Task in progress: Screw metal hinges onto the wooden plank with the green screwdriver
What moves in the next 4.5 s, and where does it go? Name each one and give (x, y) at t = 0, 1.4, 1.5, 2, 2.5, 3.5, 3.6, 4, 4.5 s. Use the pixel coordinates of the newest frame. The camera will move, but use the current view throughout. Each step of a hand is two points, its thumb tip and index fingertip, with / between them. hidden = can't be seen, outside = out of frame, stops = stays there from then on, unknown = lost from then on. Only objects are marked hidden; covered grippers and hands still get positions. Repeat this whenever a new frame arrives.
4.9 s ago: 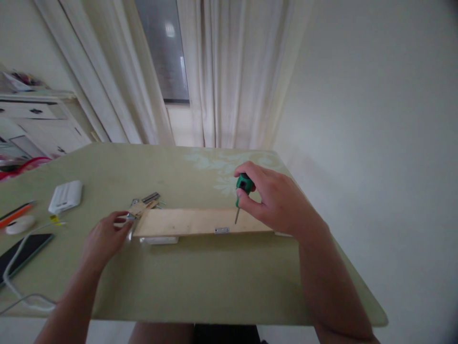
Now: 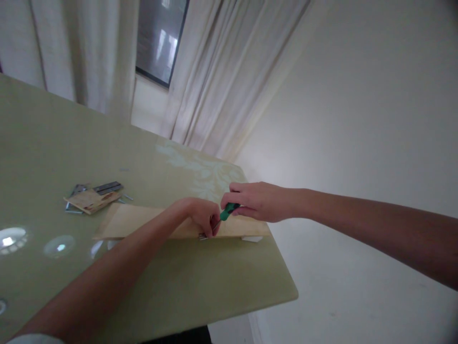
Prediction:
right hand: (230, 212)/(227, 211) (224, 221)/(226, 216) (224, 219)/(236, 214) (228, 220)/(235, 216) (227, 224)/(229, 214) (224, 226)/(228, 213) (220, 222)/(229, 210) (229, 224)/(228, 210) (230, 223)/(229, 212)

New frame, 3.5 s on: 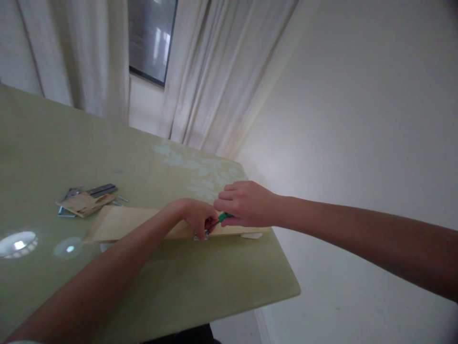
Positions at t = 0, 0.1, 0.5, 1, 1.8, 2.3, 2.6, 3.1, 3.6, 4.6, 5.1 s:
right hand: (218, 224)/(223, 212) (214, 221)/(224, 208) (224, 223)/(224, 208) (225, 221)/(224, 210) (223, 201)/(229, 202) (223, 202)/(222, 203) (224, 195)/(236, 203) (223, 200)/(233, 202) (225, 209)/(225, 202) (223, 205)/(229, 202) (224, 197)/(231, 199)

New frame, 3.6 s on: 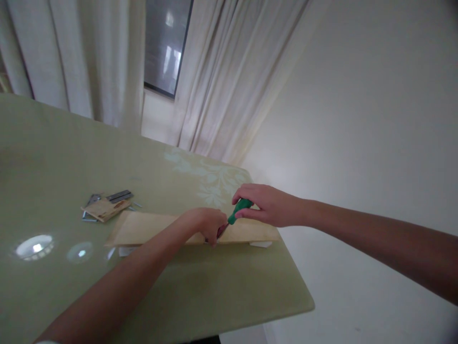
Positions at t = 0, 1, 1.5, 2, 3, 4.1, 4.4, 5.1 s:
right hand: (236, 216)/(236, 208) (234, 211)/(239, 209) (234, 204)/(241, 206) (235, 205)/(243, 208) (243, 212)/(235, 207) (236, 215)/(231, 207) (237, 212)/(231, 205) (236, 207)/(239, 206)

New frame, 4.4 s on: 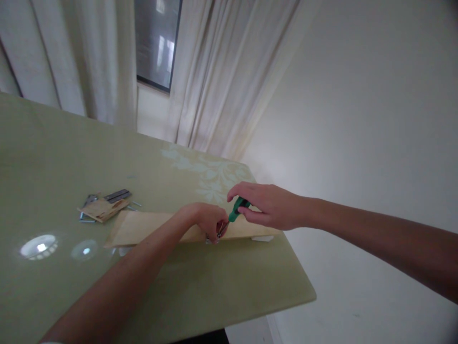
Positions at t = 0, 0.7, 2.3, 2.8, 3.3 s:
green screwdriver: (235, 213) (237, 214) (241, 214) (240, 212) (243, 210)

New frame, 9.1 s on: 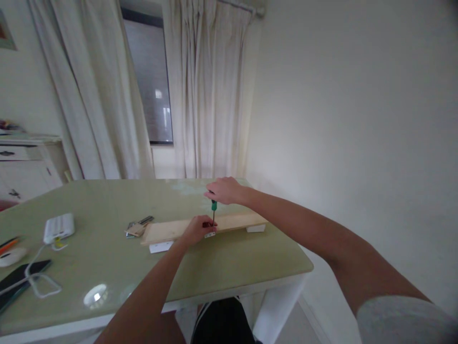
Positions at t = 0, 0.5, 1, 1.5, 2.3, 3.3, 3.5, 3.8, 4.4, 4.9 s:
green screwdriver: (214, 204) (225, 196) (219, 261) (209, 265) (210, 267) (209, 271) stops
left hand: (216, 228)/(216, 227) (214, 229)/(216, 229) (210, 230)/(213, 232) (210, 229)/(209, 232) (210, 227)/(208, 229) (215, 227)/(214, 226) (214, 227)/(211, 227) (213, 227)/(209, 230) (215, 227)/(212, 227) (215, 219)/(209, 224)
right hand: (205, 193)/(211, 195) (220, 186)/(222, 185) (225, 240)/(214, 236) (212, 245)/(205, 234) (214, 246)/(206, 232) stops

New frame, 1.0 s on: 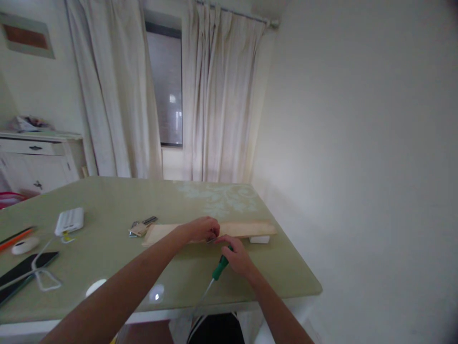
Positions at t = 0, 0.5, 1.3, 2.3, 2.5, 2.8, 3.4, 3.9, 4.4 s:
green screwdriver: (218, 271) (208, 274) (209, 276) (207, 281) stops
left hand: (211, 236)/(214, 239) (212, 235)/(211, 238) (212, 234)/(209, 235) (217, 233)/(215, 233) (215, 233)/(213, 234) (214, 234)/(210, 236) (216, 234)/(214, 233) (218, 225)/(211, 230) (142, 218)/(142, 219)
right hand: (226, 249)/(215, 243) (213, 252)/(206, 240) (214, 254)/(208, 238) stops

